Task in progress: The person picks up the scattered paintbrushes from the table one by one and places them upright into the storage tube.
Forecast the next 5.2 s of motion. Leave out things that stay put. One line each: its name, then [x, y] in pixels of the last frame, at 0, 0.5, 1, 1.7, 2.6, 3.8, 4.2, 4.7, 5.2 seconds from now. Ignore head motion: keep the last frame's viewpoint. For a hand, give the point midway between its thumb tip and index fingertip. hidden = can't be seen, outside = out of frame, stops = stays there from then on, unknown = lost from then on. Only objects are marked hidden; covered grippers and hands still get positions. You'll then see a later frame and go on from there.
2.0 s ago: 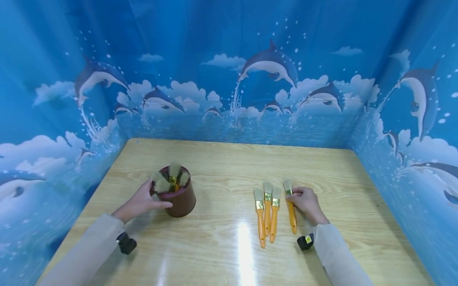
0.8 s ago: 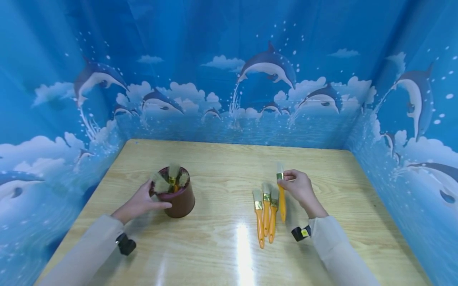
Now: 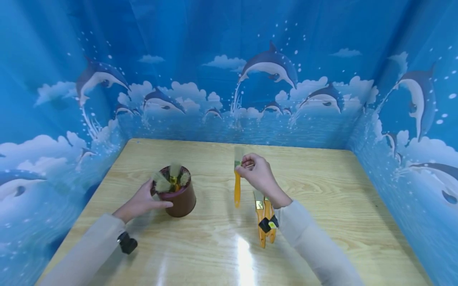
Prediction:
orange-handled paintbrush: [238, 177] [207, 164] [184, 163] [175, 176] hidden hidden hidden hidden hidden
orange-handled paintbrush: [273, 236] [273, 236] [273, 236] [273, 236] [273, 236] [273, 236] [275, 214] [276, 214] [282, 213]
right hand: [237, 165] [208, 154] [186, 152] [173, 168] [234, 168] [279, 196] [276, 200] stops

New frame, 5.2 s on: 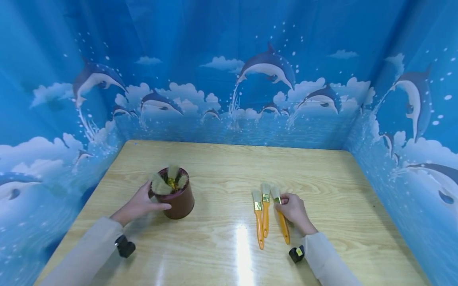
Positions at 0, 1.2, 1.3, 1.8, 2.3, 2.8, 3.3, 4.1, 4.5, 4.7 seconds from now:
orange-handled paintbrush: [281, 214] [240, 172] [234, 170] [206, 163] [187, 158] [180, 166] [177, 176] hidden hidden hidden
right hand: [277, 203] [238, 160] [231, 158] [205, 151] [189, 148] [179, 158] [175, 167] [233, 172] [256, 181] [265, 186]

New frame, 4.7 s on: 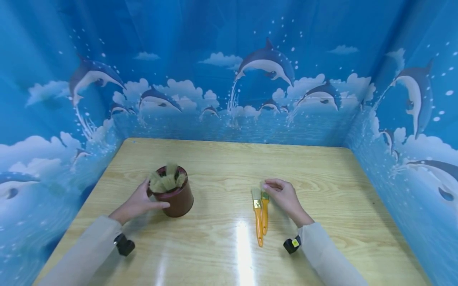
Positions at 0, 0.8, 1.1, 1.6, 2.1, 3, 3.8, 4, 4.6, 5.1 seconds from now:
orange-handled paintbrush: [265, 208] [265, 208] [265, 208] [269, 208] [271, 208] [251, 181] [209, 149] [199, 144] [182, 152] [177, 168]
right hand: [264, 184] [267, 194] [265, 196] [266, 199] [268, 200] [250, 172] [208, 147] [198, 143] [181, 148] [177, 158]

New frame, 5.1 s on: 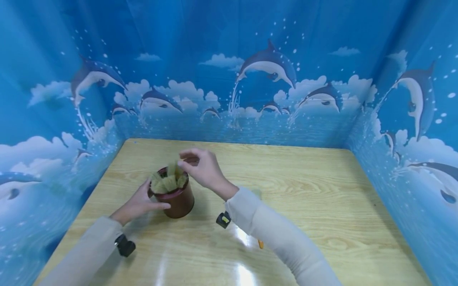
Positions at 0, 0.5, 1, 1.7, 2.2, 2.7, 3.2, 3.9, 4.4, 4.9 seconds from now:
orange-handled paintbrush: [260, 244] [260, 244] [260, 244] [260, 244] [258, 219] [260, 218] [264, 214] [261, 200] [243, 183] [218, 165]
right hand: [178, 159] [209, 163] [232, 172] [257, 190] [258, 201] [255, 207] [260, 204] [259, 189] [243, 174] [221, 158]

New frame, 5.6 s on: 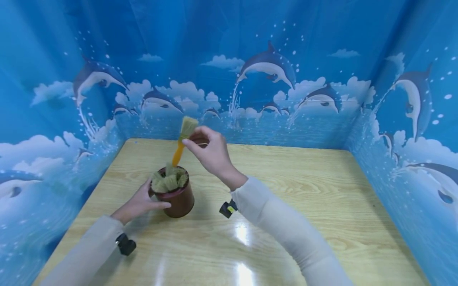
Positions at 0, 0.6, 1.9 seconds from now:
orange-handled paintbrush: [182, 144] [170, 155] [165, 172]
right hand: [184, 139] [171, 152] [163, 165]

